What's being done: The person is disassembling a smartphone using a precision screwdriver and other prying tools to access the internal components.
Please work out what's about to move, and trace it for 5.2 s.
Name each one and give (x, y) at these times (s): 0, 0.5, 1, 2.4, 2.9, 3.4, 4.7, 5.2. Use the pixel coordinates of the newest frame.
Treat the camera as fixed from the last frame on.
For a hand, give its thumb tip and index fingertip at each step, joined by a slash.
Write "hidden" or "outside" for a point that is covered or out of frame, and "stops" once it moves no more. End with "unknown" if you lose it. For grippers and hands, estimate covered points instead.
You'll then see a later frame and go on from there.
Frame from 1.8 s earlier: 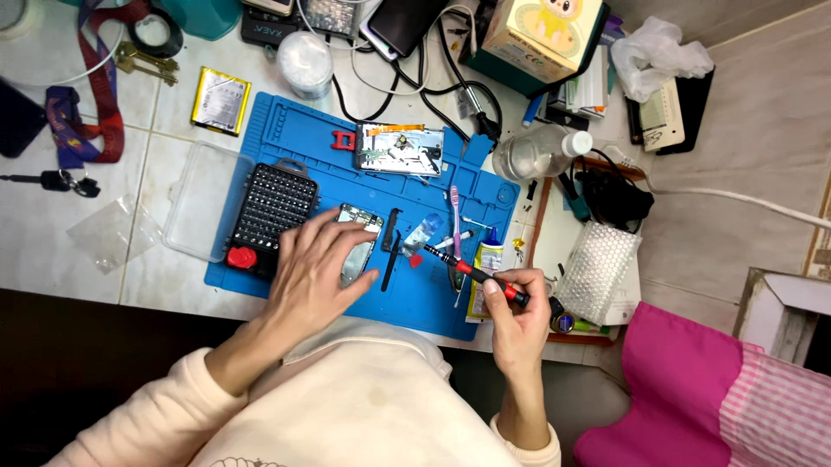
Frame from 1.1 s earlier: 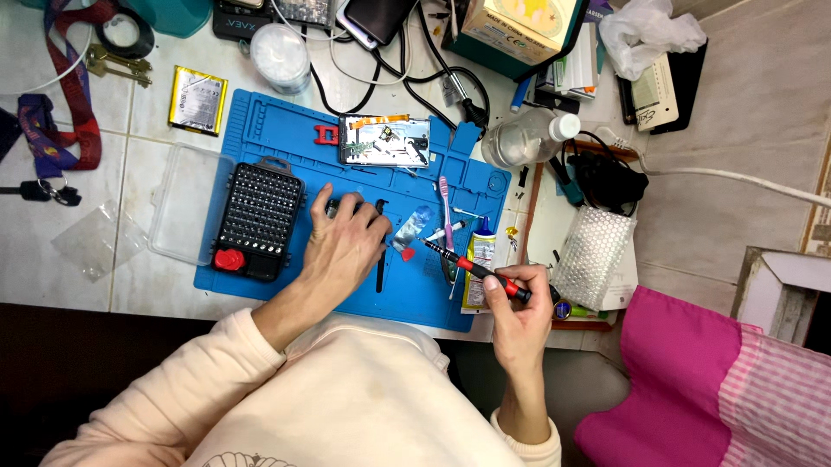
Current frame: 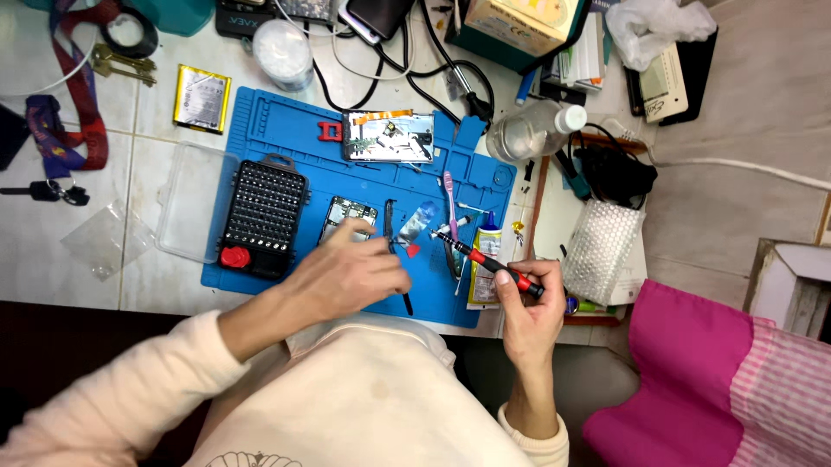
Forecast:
red and black precision screwdriver: (491, 265) (483, 264) (488, 262) (471, 266) (467, 267) (466, 267) stops
black curved tweezers: (403, 291) (327, 222) (344, 224) (362, 237) (357, 233) (359, 231) (359, 228) (356, 225)
left hand: (402, 285)/(399, 285) (345, 222)/(346, 213) (332, 231)/(356, 206) (376, 239)/(374, 232) (369, 233)/(366, 226) (370, 234)/(369, 227) (368, 230)/(370, 224) (363, 228)/(365, 216)
right hand: (503, 271)/(515, 268) (500, 272)/(512, 264) (507, 277)/(524, 271) (483, 282)/(504, 278) (479, 284)/(500, 278) (480, 284)/(499, 278) (477, 280)/(496, 273) (476, 275)/(493, 269)

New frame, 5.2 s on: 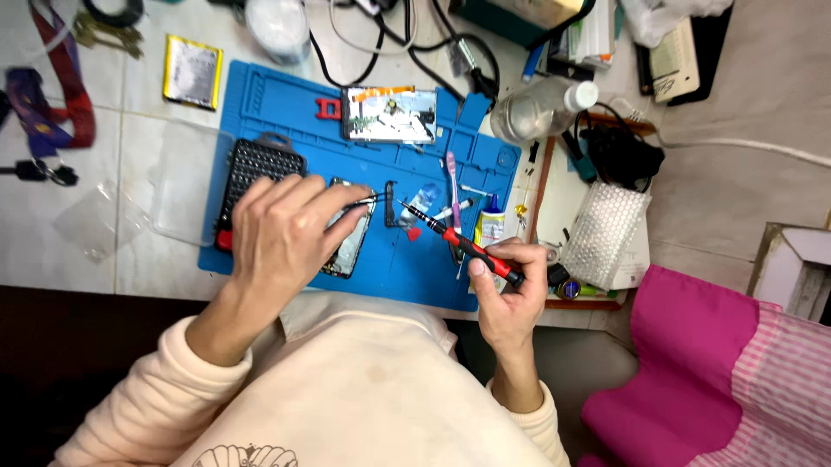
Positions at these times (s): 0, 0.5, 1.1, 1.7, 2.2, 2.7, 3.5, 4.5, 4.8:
right hand: (477, 257)/(494, 252) (482, 250)/(496, 244) (484, 248)/(493, 242) (481, 241)/(488, 240) (486, 241)/(490, 238) stops

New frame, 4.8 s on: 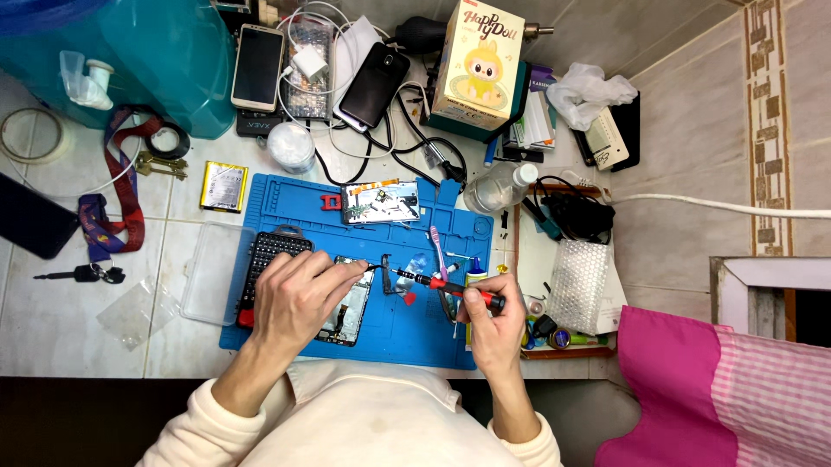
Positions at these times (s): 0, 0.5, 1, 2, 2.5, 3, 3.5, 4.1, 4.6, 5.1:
red and black precision screwdriver: (449, 288) (459, 283) (434, 303) (436, 297) stops
black curved tweezers: (360, 271) (333, 262) (345, 265) (358, 268) (359, 267) (356, 267) (357, 268) (324, 239) (299, 210) (310, 271)
left hand: (358, 273)/(363, 269) (341, 263)/(342, 256) (353, 267)/(349, 262) (357, 271)/(365, 267) (360, 267)/(365, 266) (360, 269)/(365, 266) (360, 269)/(364, 267) (331, 248)/(340, 241) (303, 214)/(306, 207) (320, 276)/(324, 264)
right hand: (471, 287)/(472, 289) (477, 284)/(481, 285) (444, 315)/(454, 307) (445, 311)/(453, 307) (445, 313)/(454, 308) (447, 311)/(455, 307) stops

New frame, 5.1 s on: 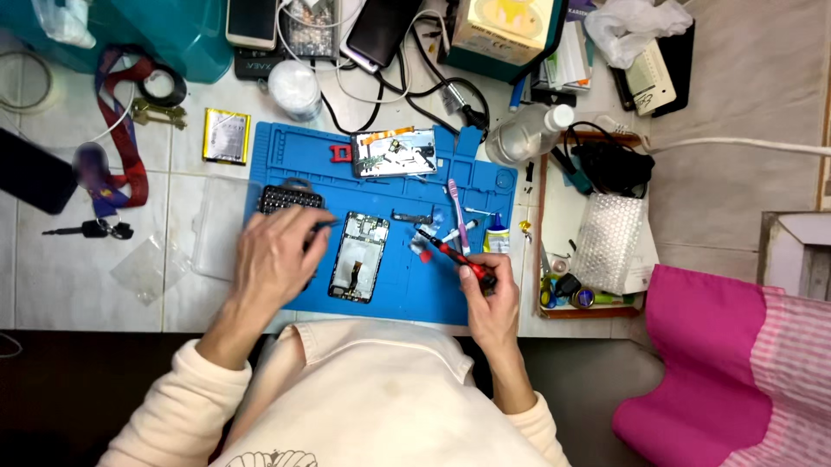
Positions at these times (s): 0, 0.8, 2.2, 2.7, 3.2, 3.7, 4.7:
red and black precision screwdriver: (454, 256) (446, 262) (423, 229) (437, 232) (427, 236) stops
black curved tweezers: (318, 228) (342, 232) (323, 254) (338, 251) (351, 263) stops
left hand: (328, 234)/(332, 222) (354, 236)/(342, 229) (321, 254)/(337, 248) (335, 250)/(354, 241) (345, 260)/(367, 252) (342, 255)/(360, 247) (353, 257)/(355, 252)
right hand: (464, 267)/(470, 261) (457, 275)/(471, 275) (438, 241)/(444, 236) (442, 239)/(457, 239) (434, 234)/(447, 239) stops

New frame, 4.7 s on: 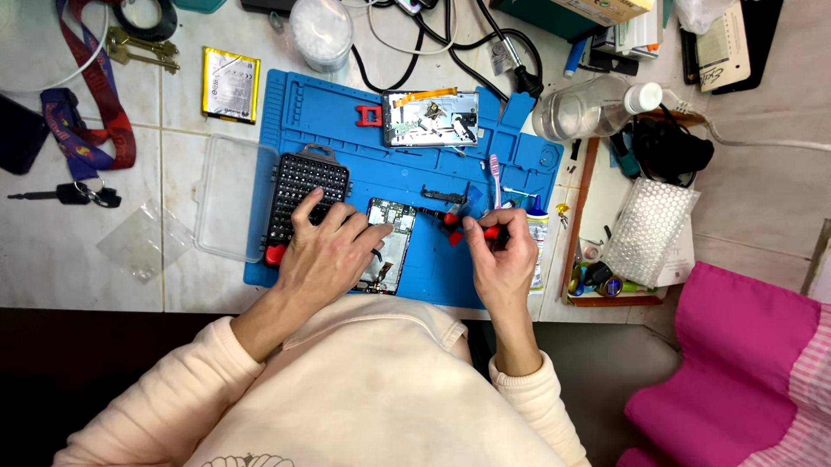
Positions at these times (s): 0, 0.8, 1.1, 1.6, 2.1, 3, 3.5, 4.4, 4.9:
red and black precision screwdriver: (461, 222) (459, 223) (429, 219) (420, 212) (418, 217) (439, 211) (429, 215) (433, 218) (437, 217)
black curved tweezers: (373, 252) (372, 250) (371, 250) (373, 248) (372, 250) (374, 245) (373, 247) (374, 242) (359, 234)
left hand: (378, 241)/(380, 234) (377, 239)/(377, 234) (379, 238)/(377, 233) (375, 239)/(376, 235) (375, 238)/(376, 234) (370, 234)/(374, 234) (373, 241)/(375, 239) (368, 235)/(376, 232) (369, 234)/(375, 211)
right hand: (470, 218)/(485, 226) (465, 219)/(482, 226) (416, 228)/(434, 223) (413, 210)/(436, 214) (412, 219)/(420, 214) (414, 235)/(436, 184) (429, 214)/(439, 207) (423, 215)/(430, 195) (416, 234)/(429, 185)

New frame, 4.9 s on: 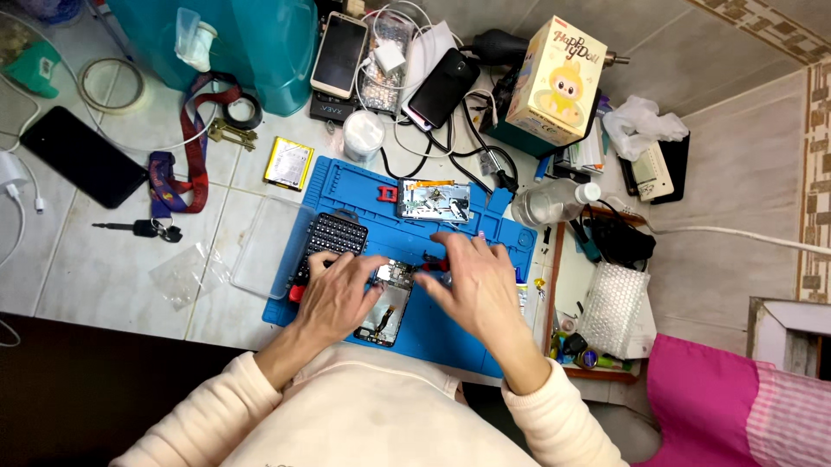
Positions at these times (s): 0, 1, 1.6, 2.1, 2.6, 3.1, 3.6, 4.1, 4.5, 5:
red and black precision screwdriver: (439, 265) (442, 271) (445, 270) (444, 271) (445, 273) (454, 273) (491, 285) (487, 286) stops
black curved tweezers: (371, 282) (367, 281) (375, 278) (376, 274) (371, 276) (371, 276) (388, 265) (400, 263) stops
left hand: (380, 282)/(387, 263) (369, 287)/(371, 281) (380, 282)/(383, 275) (378, 278)/(388, 265) (382, 278)/(389, 268) (381, 277)/(387, 269) (390, 271)/(401, 256) (400, 268)/(406, 256) stops
right hand: (421, 277)/(434, 239) (440, 289)/(436, 249) (436, 284)/(451, 255) (439, 285)/(448, 255) (442, 286)/(450, 256) (451, 281)/(457, 261) (513, 291)/(518, 284) (508, 292)/(514, 285) (501, 294)/(507, 287) (498, 295)/(504, 288)

